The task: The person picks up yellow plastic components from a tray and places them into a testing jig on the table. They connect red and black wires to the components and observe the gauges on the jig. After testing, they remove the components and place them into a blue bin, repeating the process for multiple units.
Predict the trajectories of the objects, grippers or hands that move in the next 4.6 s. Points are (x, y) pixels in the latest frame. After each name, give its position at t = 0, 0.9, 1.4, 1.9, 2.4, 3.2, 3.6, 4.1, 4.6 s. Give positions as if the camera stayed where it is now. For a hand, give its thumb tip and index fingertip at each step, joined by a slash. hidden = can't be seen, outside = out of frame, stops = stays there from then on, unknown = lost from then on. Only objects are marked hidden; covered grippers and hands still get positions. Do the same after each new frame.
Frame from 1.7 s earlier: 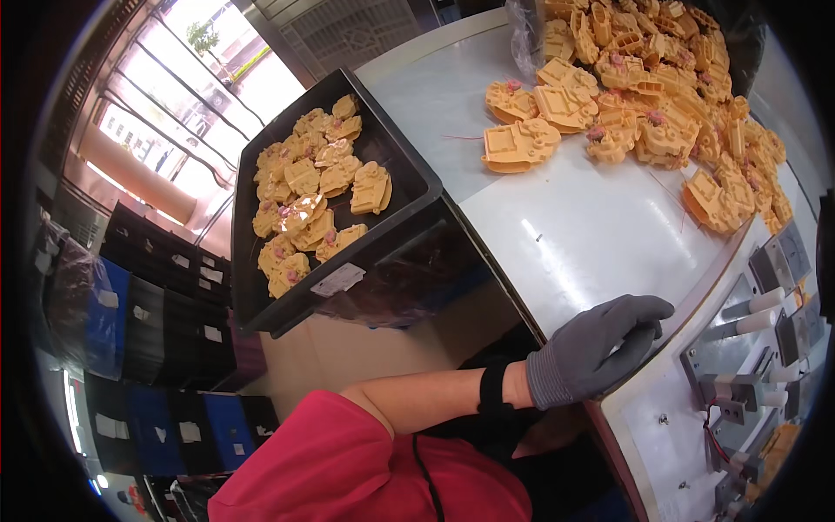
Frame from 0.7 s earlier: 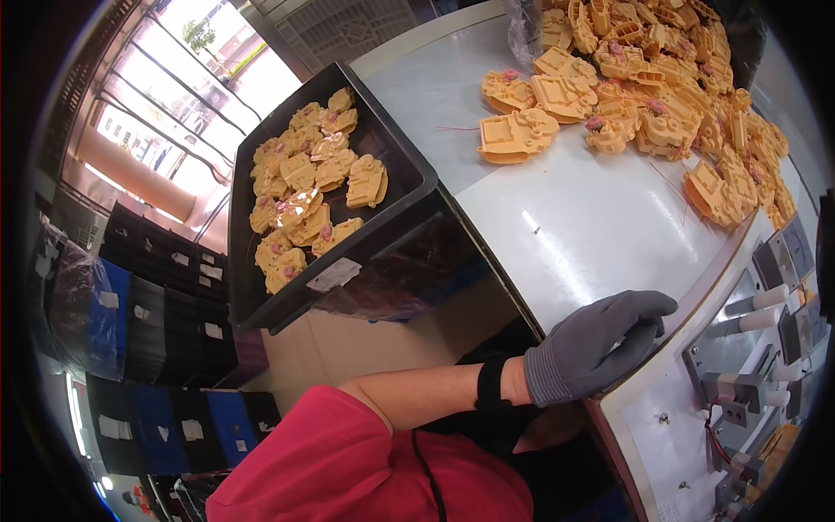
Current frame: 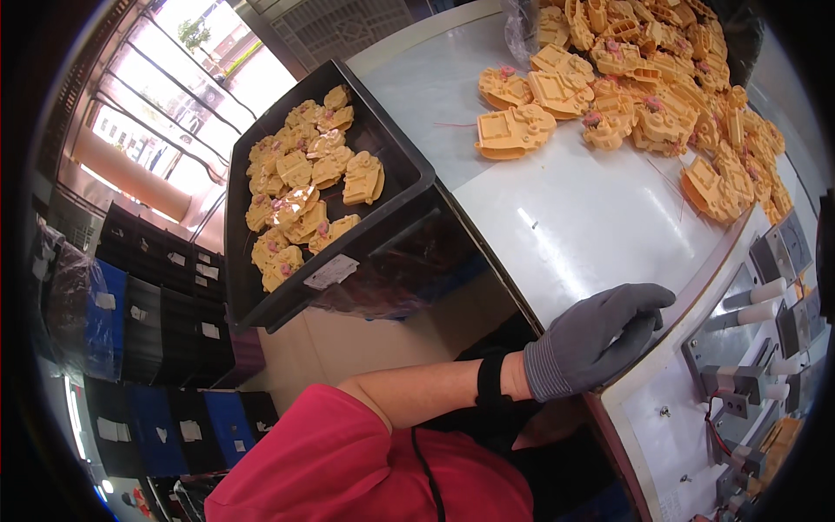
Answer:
left hand: (645, 332)/(662, 293) (604, 308)/(610, 242) (598, 292)/(606, 235) (635, 300)/(642, 248) (635, 301)/(643, 247) (603, 298)/(616, 242) (606, 291)/(623, 248) (601, 283)/(612, 242) (600, 278)/(616, 241)
right hand: (696, 517)/outside (672, 521)/(689, 519) (677, 514)/(686, 517) (691, 505)/(692, 514) (691, 504)/(694, 512) (682, 515)/(690, 515) stops

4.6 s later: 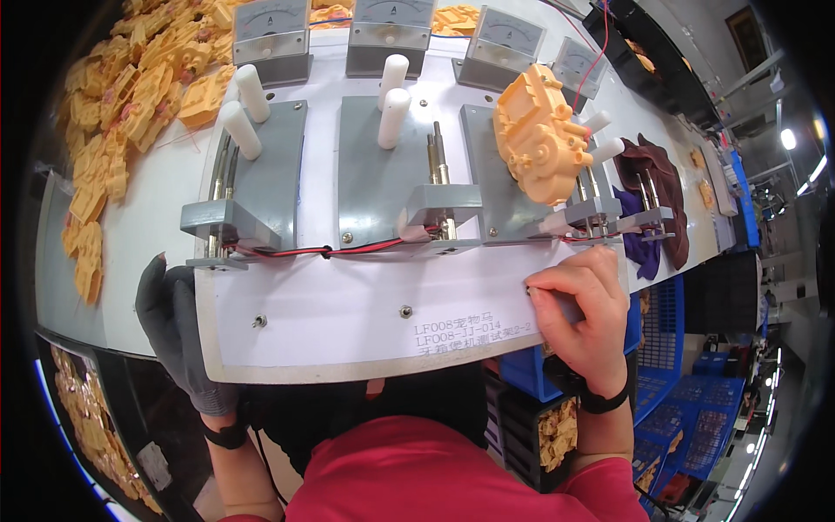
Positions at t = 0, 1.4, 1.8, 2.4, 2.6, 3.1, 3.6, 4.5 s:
yellow plastic gearbox component: (541, 136) (541, 136) (541, 136) (541, 136) (541, 136) (541, 136) (541, 136) (561, 84)
left hand: (177, 292)/(159, 256) (215, 288)/(191, 249) unknown
right hand: (536, 290)/(537, 284) (585, 274)/(581, 265) (581, 274)/(579, 266) (545, 284)/(546, 276) (537, 287)/(542, 280) (533, 288)/(543, 284) (550, 259)/(584, 207) (535, 266)/(564, 233)

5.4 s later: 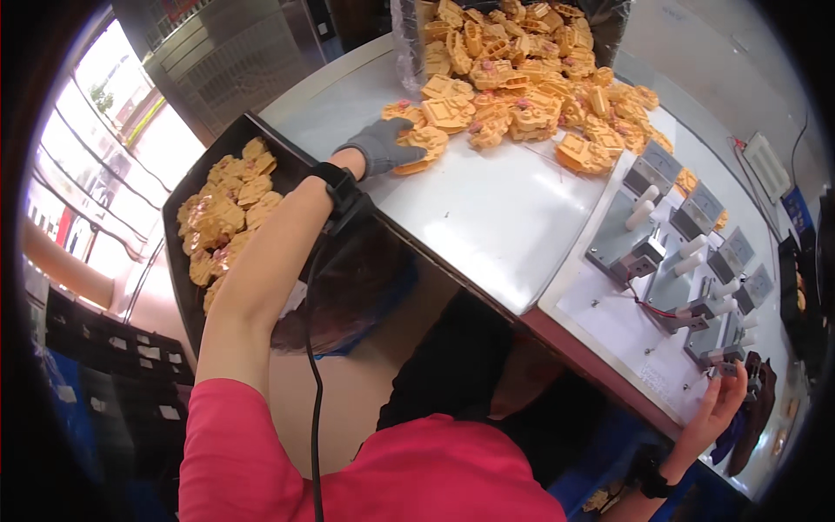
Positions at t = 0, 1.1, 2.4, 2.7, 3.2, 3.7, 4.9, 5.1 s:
yellow plastic gearbox component: (419, 147) (449, 150) (491, 171) (495, 170) (495, 173) (476, 181) (568, 325) (572, 322)
left hand: (418, 153)/(402, 124) (447, 117)/(447, 108) (468, 134)/(478, 121) (473, 134)/(482, 120) (476, 138)/(484, 123) (456, 136)/(475, 134) (381, 245)/(388, 231) (390, 203)/(390, 187)
right hand: (718, 383)/(738, 363) outside outside outside (342, 500)/(370, 460) (362, 455)/(389, 411) (551, 365)/(586, 317) (549, 366)/(588, 325)

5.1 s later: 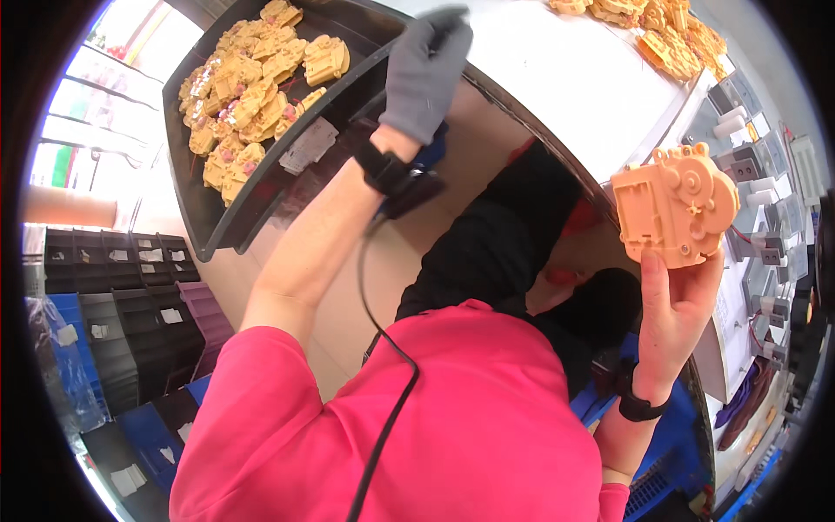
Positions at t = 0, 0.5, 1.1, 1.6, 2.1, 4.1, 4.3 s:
yellow plastic gearbox component: (675, 206) (703, 189) (603, 90) (605, 71) (604, 53) (736, 123) (736, 123)
left hand: (466, 32)/(465, 18) (702, 118)/(684, 57) (593, 47)/(593, 37) (573, 18)/(606, 37) (576, 9)/(613, 43) outside (490, 8)/outside
right hand: (644, 252)/(685, 218) (668, 222)/(715, 198) (719, 219)/(743, 200) (716, 200)/(736, 175) (707, 201)/(733, 173) (716, 210)/(740, 200) (713, 211)/(735, 200)

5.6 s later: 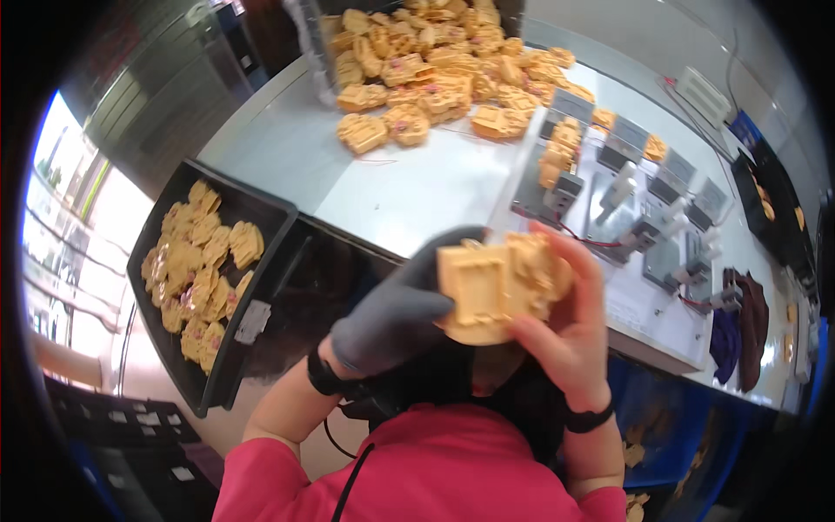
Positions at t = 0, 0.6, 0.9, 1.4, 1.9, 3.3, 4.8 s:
yellow plastic gearbox component: (502, 287) (538, 327) (556, 320) (531, 297) (538, 280) (570, 123) (635, 171)
left hand: (452, 308)/(479, 231) (445, 210)/(438, 171) (410, 198)/(411, 167) (514, 265)/(523, 247) (498, 237)/(513, 222) (557, 75)/(564, 109) (646, 178)/(631, 151)
right hand: (505, 323)/(547, 235) (556, 341)/(578, 268) (569, 329)/(592, 268) (548, 307)/(562, 242) (570, 298)/(578, 236) (627, 262)/(646, 236) (612, 275)/(632, 249)

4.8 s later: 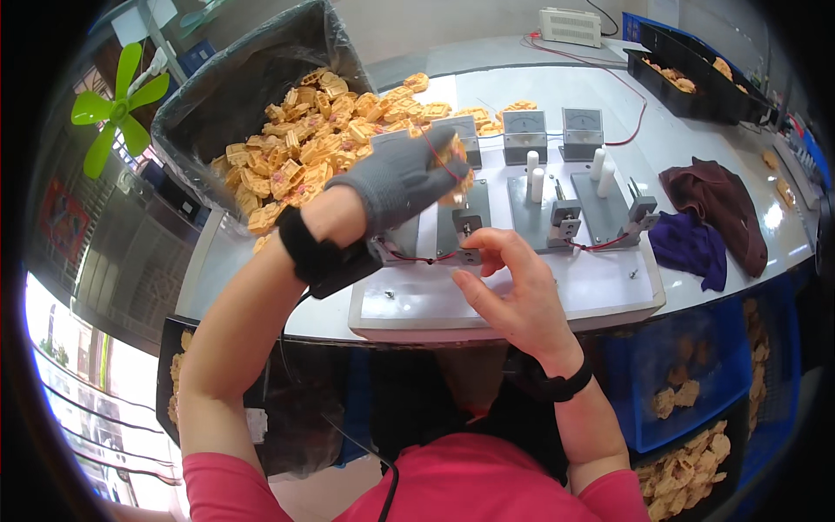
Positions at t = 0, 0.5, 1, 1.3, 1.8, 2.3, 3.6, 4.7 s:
yellow plastic gearbox component: (451, 167) (457, 187) stops
yellow plastic gearbox component: hidden hidden (305, 229) (325, 235) (324, 235) (314, 203) (393, 157) (409, 126)
left hand: (461, 167)/(449, 148) (379, 148)/(380, 118) (315, 243)/(294, 218) (341, 254)/(315, 223) (326, 242)/(320, 228) (327, 260)/(322, 228) (388, 195)/(379, 137) (385, 127)/(407, 147)
right hand: (460, 279)/(470, 244) (494, 256)/(507, 222) (498, 266)/(501, 246) (501, 265)/(504, 246) (568, 258)/(574, 242) (585, 242)/(599, 212) (566, 255)/(577, 216) (564, 256)/(576, 216)

